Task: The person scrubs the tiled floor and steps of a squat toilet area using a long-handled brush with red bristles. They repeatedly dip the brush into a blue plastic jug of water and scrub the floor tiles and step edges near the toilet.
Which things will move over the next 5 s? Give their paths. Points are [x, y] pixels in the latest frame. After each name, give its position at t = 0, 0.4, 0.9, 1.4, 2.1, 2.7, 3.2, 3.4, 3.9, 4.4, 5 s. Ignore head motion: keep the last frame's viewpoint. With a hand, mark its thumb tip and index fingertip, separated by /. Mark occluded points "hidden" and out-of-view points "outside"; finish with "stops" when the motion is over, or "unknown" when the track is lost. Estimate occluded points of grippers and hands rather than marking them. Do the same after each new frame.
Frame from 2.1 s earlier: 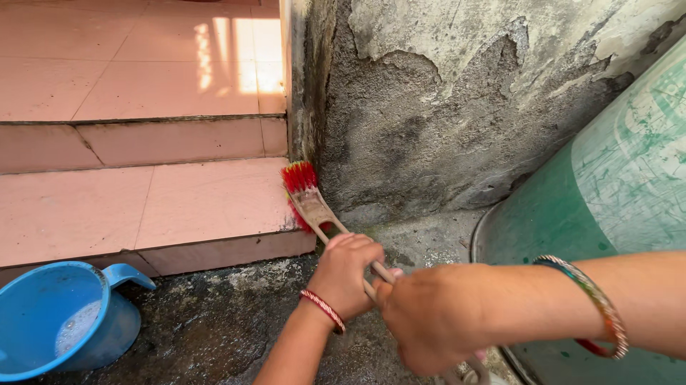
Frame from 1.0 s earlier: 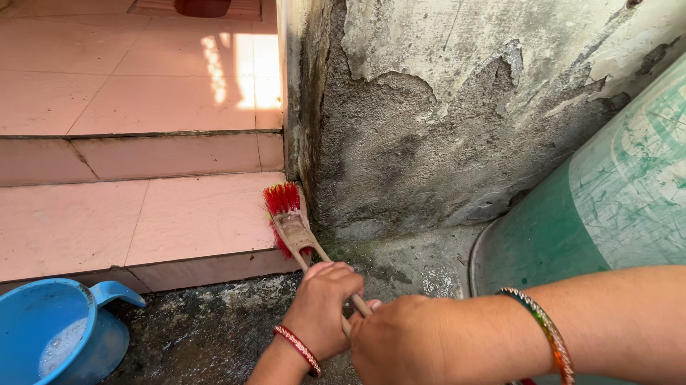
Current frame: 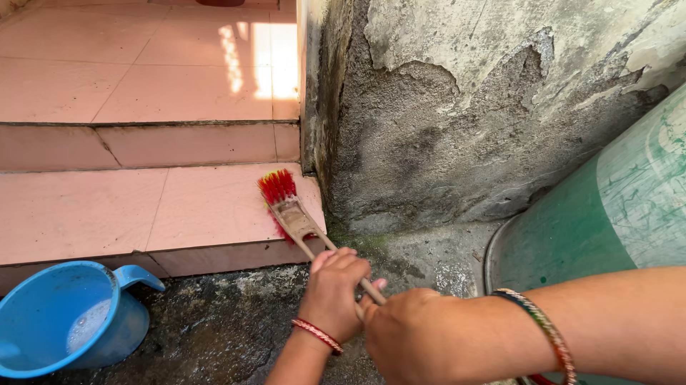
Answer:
long-handled brush with red bristles: [329, 260] [342, 252] [319, 247] [333, 234] [342, 237] [344, 230] [353, 244] [350, 240] [349, 241] [340, 215] [330, 246]
left hand: [378, 282]/[359, 282] [396, 267]/[375, 269] [375, 262]/[350, 266] [357, 254]/[360, 237] [358, 258]/[365, 249] [353, 245]/[360, 236] [366, 261]/[374, 247] [360, 260]/[368, 251] [359, 259]/[368, 247] [348, 226]/[354, 218] [338, 252]/[348, 243]
right hand: [378, 349]/[380, 314] [404, 345]/[407, 320] [394, 330]/[399, 309] [376, 314]/[389, 299] [390, 330]/[407, 315] [391, 302]/[411, 292] [423, 341]/[430, 326] [400, 338]/[432, 324] [398, 324]/[425, 317] [401, 288]/[402, 262] [379, 320]/[377, 294]

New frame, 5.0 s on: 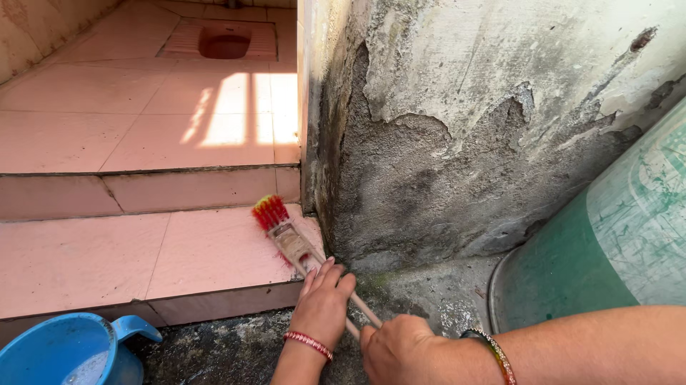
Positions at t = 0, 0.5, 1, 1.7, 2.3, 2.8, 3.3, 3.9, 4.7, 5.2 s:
long-handled brush with red bristles: [332, 287] [316, 265] [264, 247] [244, 246] [187, 260] [326, 227] [280, 227] [318, 216] [279, 215] [246, 223]
left hand: [341, 292]/[350, 283] [320, 272]/[329, 258] [276, 256]/[287, 242] [260, 264]/[267, 234] [211, 264]/[209, 248] [343, 237]/[328, 217] [287, 248]/[277, 209] [309, 260]/[299, 208] [301, 234]/[295, 190] [265, 242]/[267, 215]
right hand: [385, 366]/[381, 336] [358, 329]/[369, 318] [316, 296]/[314, 281] [298, 280]/[308, 272] [255, 297]/[251, 280] [369, 275]/[370, 265] [335, 249]/[313, 228] [364, 219]/[344, 224] [333, 235]/[333, 229] [309, 260]/[306, 254]

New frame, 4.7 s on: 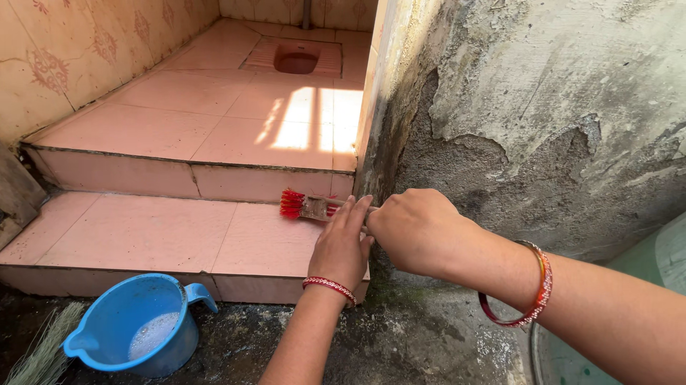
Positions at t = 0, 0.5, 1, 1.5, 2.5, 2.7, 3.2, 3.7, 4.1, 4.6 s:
long-handled brush with red bristles: [354, 217] [320, 220] [389, 228] [291, 236] [308, 275] [370, 289] [302, 248] [340, 250] [371, 242] [312, 238]
left hand: [368, 238]/[368, 197] [332, 241]/[337, 217] [397, 248]/[397, 217] [306, 247]/[310, 225] [345, 298]/[338, 278] [412, 317]/[407, 299] [318, 265]/[321, 250] [371, 272]/[370, 257] [393, 266]/[385, 245] [337, 261]/[329, 234]
right hand: [403, 242]/[402, 237] [373, 263]/[370, 257] [439, 269]/[444, 268] [338, 274]/[332, 259] [376, 362]/[369, 323] outside/[463, 353] [340, 317]/[343, 292] [399, 330]/[395, 303] [412, 310]/[414, 295] [364, 288]/[367, 282]

